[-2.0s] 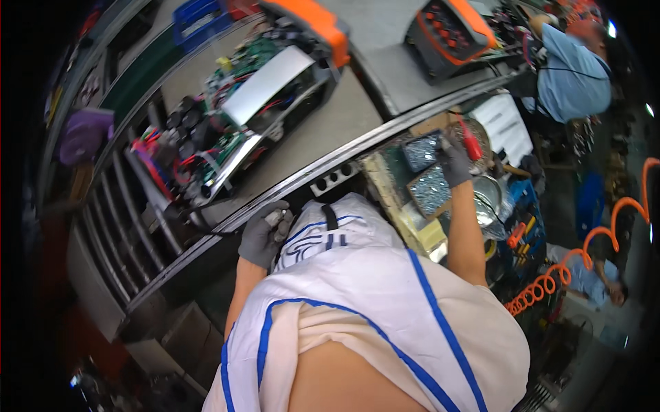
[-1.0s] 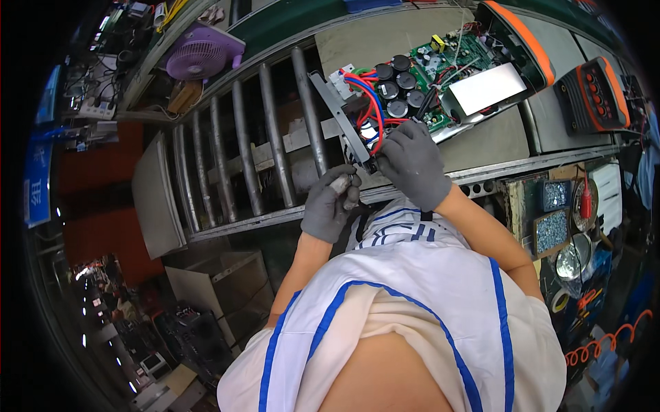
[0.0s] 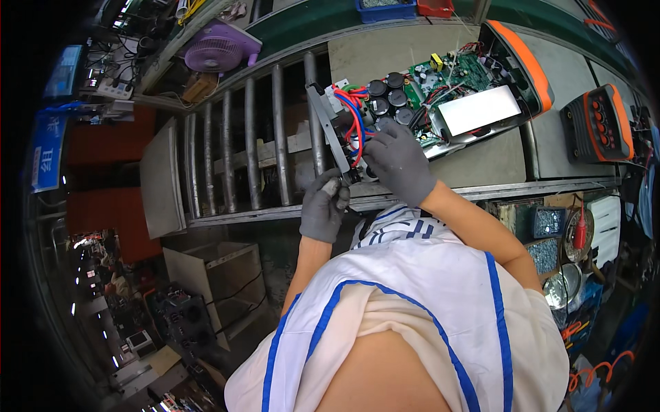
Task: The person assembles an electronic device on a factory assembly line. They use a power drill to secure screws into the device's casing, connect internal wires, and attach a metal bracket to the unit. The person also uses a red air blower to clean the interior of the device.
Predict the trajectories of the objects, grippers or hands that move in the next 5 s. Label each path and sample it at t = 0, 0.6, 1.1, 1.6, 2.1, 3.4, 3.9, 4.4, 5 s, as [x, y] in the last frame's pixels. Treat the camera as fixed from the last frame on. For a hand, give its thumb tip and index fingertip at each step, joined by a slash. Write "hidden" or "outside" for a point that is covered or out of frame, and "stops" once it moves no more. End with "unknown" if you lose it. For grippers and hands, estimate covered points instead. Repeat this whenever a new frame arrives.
left hand: [334, 183]/[338, 170] [335, 183]/[339, 172] [335, 182]/[340, 171] [339, 182]/[342, 170] [340, 185]/[342, 173] [369, 195]/[371, 181] [378, 195]/[376, 182] [344, 197]/[349, 187] [340, 184]/[344, 169]
right hand: [370, 158]/[370, 154] [366, 159]/[366, 151] [369, 153]/[364, 144] [359, 140]/[354, 130] [364, 143]/[353, 126] [375, 146]/[367, 130] [394, 195]/[390, 190] [371, 164]/[371, 158] [361, 161]/[364, 153]

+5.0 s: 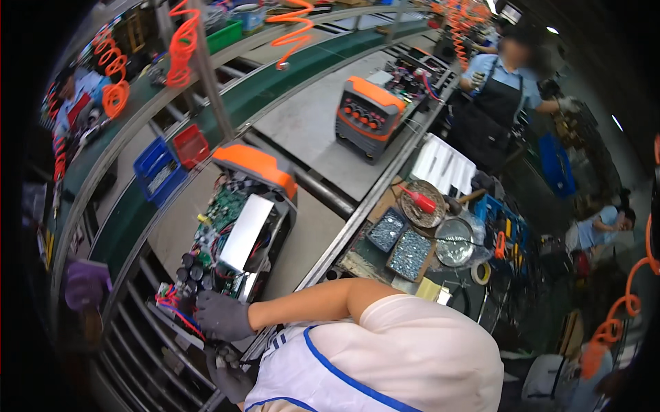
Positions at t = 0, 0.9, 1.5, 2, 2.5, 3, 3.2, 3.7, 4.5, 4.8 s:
left hand: [217, 358]/[212, 345] [206, 348]/[204, 336] [211, 341]/[210, 330] [223, 345]/[222, 336] [227, 341]/[226, 333] [229, 338]/[228, 330] [228, 346]/[227, 338] [229, 367]/[228, 354] [226, 361]/[224, 350] [214, 364]/[216, 351]
right hand: [213, 335]/[209, 328] [209, 340]/[205, 333] [208, 339]/[203, 332] [221, 344]/[218, 337] [228, 356]/[225, 342] [210, 329]/[201, 318] [206, 330]/[199, 318] [213, 321]/[202, 314] [217, 327]/[205, 323] [207, 331]/[201, 321]

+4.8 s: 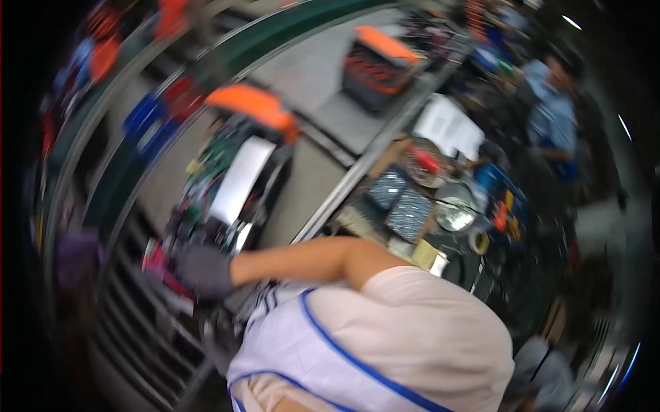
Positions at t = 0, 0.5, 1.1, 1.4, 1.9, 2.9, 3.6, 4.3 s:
left hand: [204, 324]/[207, 309] [197, 313]/[199, 302] [195, 307]/[199, 297] [197, 307]/[202, 297] [206, 302]/[212, 293] [229, 294]/[246, 290] [193, 322]/[181, 318] [184, 304]/[168, 297]
right hand: [198, 289]/[192, 278] [196, 288]/[190, 280] [193, 286]/[190, 280] [194, 292]/[190, 285] [193, 292]/[188, 284] [240, 299]/[235, 293] [202, 280]/[189, 269] [197, 267]/[191, 260]

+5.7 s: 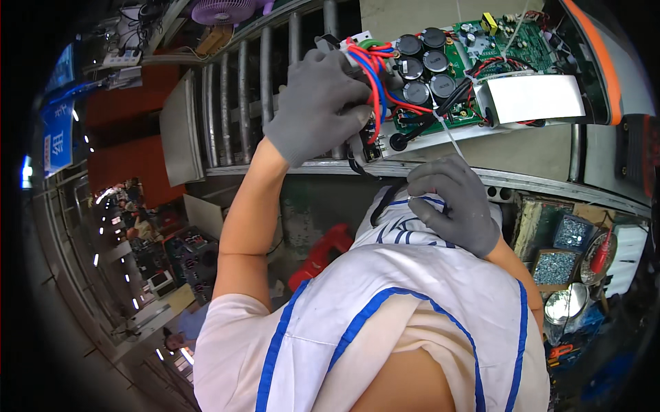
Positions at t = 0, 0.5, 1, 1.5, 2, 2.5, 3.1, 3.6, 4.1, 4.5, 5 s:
left hand: [362, 112]/[365, 97] [348, 117]/[351, 103] [450, 196]/[449, 200] [481, 190]/[466, 206] [463, 194]/[462, 202] [426, 192]/[427, 197] [367, 165]/[380, 176] [390, 142]/[400, 143] [382, 133]/[394, 140] [398, 152]/[411, 151] [394, 165]/[422, 171]
right hand: [417, 202]/[421, 195] [424, 209]/[427, 196] [462, 207]/[469, 200] [567, 257]/[568, 255] [568, 237]/[571, 238] [578, 241]/[580, 242] [402, 117]/[392, 99] [398, 108]/[391, 89] [397, 97]/[392, 79] [401, 102]/[386, 83] [396, 111]/[394, 99]

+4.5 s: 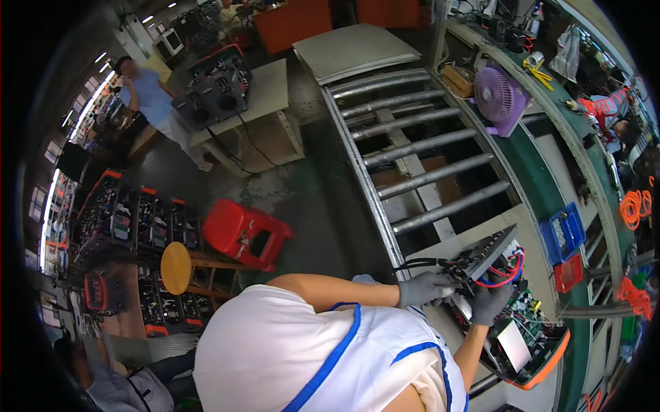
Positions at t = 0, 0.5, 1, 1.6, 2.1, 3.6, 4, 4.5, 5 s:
silver pneumatic screwdriver with orange coiled hose: hidden hidden hidden hidden hidden [643, 270] [631, 266] [624, 263] [575, 282]
left hand: [452, 290]/[452, 296] [457, 296]/[449, 310] [463, 295]/[454, 309] [463, 287]/[458, 278] [465, 281]/[460, 273] [472, 287]/[489, 249] [478, 272]/[489, 247] [479, 270]/[489, 238] [464, 245]/[469, 212]
right hand: [481, 279]/[490, 266] [485, 283]/[492, 280] [462, 308]/[469, 303] [482, 279]/[493, 272] [481, 275]/[489, 270] [551, 287]/[564, 276] [625, 256]/[637, 251] [617, 272]/[622, 272] [569, 314]/[585, 269]

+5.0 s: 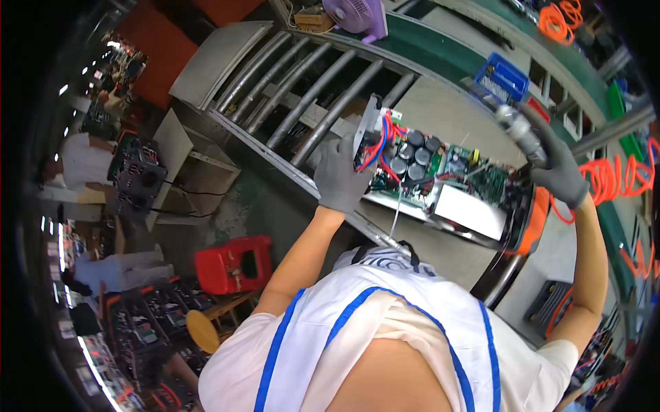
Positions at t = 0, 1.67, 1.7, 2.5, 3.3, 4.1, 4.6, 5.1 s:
silver pneumatic screwdriver with orange coiled hose: [519, 132] [413, 167] [413, 169] [424, 187] [460, 178] hidden hidden hidden
red and blue wire bundle: [383, 137] [383, 137] [383, 137] [383, 137] [383, 137] [387, 133] [403, 118] [398, 128]
left hand: [374, 163]/[353, 131] [360, 168]/[351, 146] [360, 168]/[351, 145] [355, 174]/[350, 141] [359, 162]/[351, 125] [376, 166]/[373, 148] [381, 154]/[405, 121] [390, 146]/[410, 120]
right hand: [538, 170]/[525, 111] [443, 190]/[405, 163] [443, 189]/[404, 164] [432, 200]/[398, 177] [465, 196]/[438, 157] unknown

